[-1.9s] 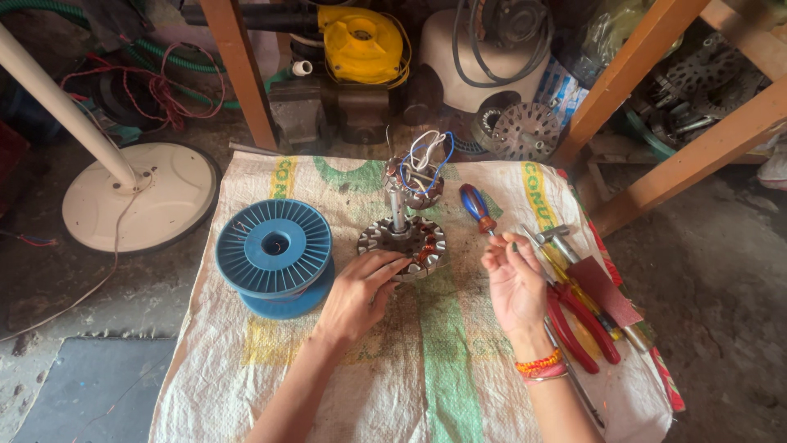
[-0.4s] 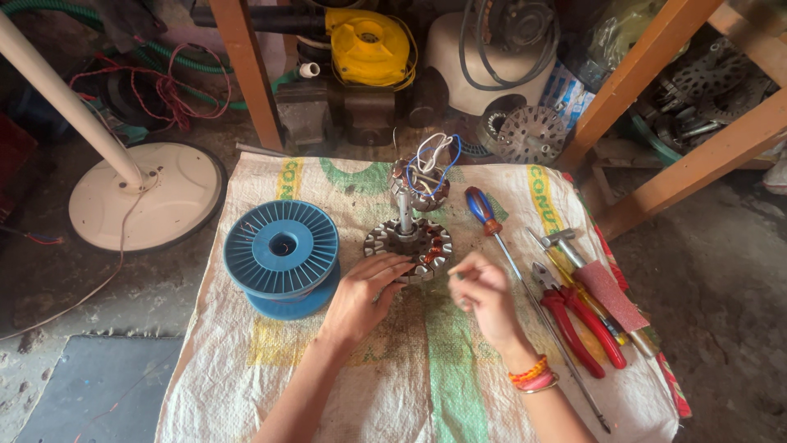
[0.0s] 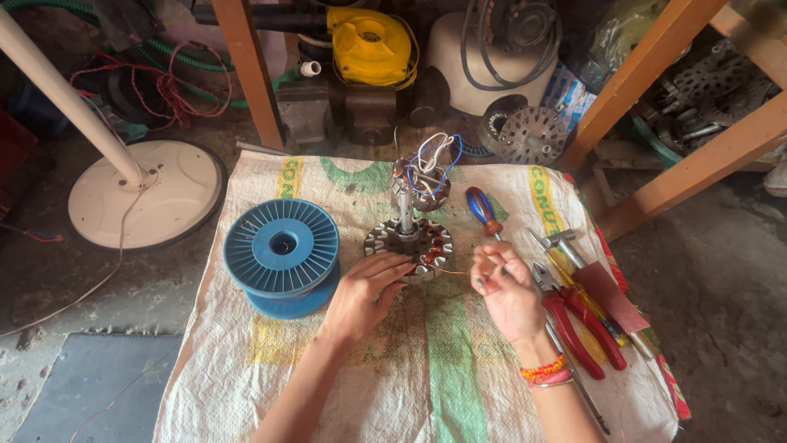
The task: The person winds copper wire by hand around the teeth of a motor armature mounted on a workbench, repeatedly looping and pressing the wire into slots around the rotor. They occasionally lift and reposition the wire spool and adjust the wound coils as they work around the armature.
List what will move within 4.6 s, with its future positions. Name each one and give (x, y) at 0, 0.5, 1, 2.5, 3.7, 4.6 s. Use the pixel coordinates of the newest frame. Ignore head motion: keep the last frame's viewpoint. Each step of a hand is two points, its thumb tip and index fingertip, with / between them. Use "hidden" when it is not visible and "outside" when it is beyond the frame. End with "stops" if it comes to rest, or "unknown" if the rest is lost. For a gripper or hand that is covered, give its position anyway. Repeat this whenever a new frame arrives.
thin copper wire: (467, 273) (415, 292) (421, 295) (466, 264) (411, 285) (485, 261)
right hand: (485, 272)/(484, 253) (431, 301)/(422, 296) (429, 301)/(418, 298) (470, 264)/(475, 261) (422, 299)/(413, 282) (494, 263)/(495, 257)

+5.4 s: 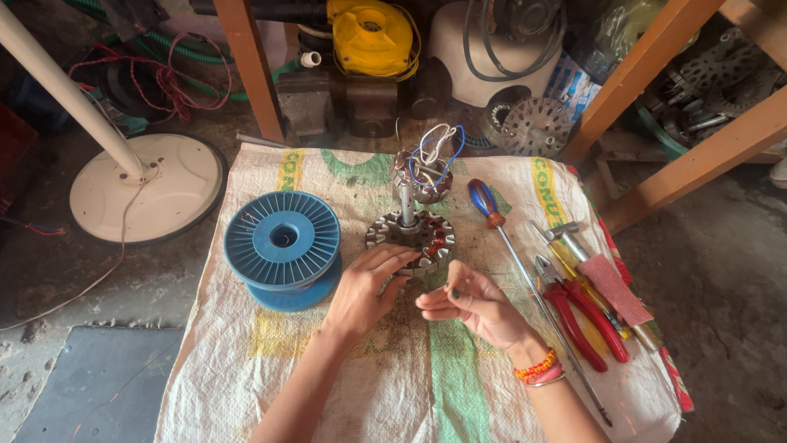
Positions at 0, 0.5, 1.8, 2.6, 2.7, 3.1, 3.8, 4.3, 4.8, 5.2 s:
thin copper wire: (440, 289) (424, 301) (472, 254) (472, 263) (471, 265) (463, 270) (421, 284) (477, 261) (459, 273) (445, 283)
left hand: (403, 283)/(414, 251) (402, 281)/(412, 260) (406, 280)/(409, 251) (399, 283)/(416, 261) (398, 283)/(415, 262) (398, 282)/(410, 270) (393, 286)/(411, 280) (402, 279)/(411, 253) (400, 281)/(417, 261) (398, 283)/(413, 261)
right hand: (452, 291)/(456, 290) (428, 309)/(428, 308) (484, 259)/(485, 257) (487, 263)/(491, 260) (484, 264)/(488, 260) (472, 267)/(474, 264) (429, 289)/(430, 278) (488, 267)/(496, 272) (471, 277)/(478, 279) (458, 288)/(459, 289)

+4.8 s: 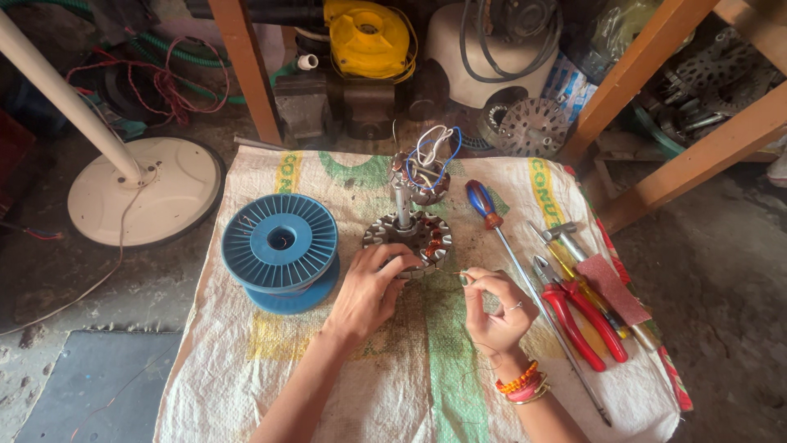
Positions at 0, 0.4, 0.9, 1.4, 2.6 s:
thin copper wire: (457, 274) (443, 284) (415, 294) (469, 284) hidden
left hand: (399, 283)/(416, 262) (397, 285)/(412, 263) (399, 284)/(406, 248) (403, 282)/(405, 249) (392, 301)/(392, 274)
right hand: (470, 278)/(477, 280) (456, 289)/(458, 289) (421, 319)/(421, 319) (476, 283)/(476, 283) (633, 246)/(623, 234)

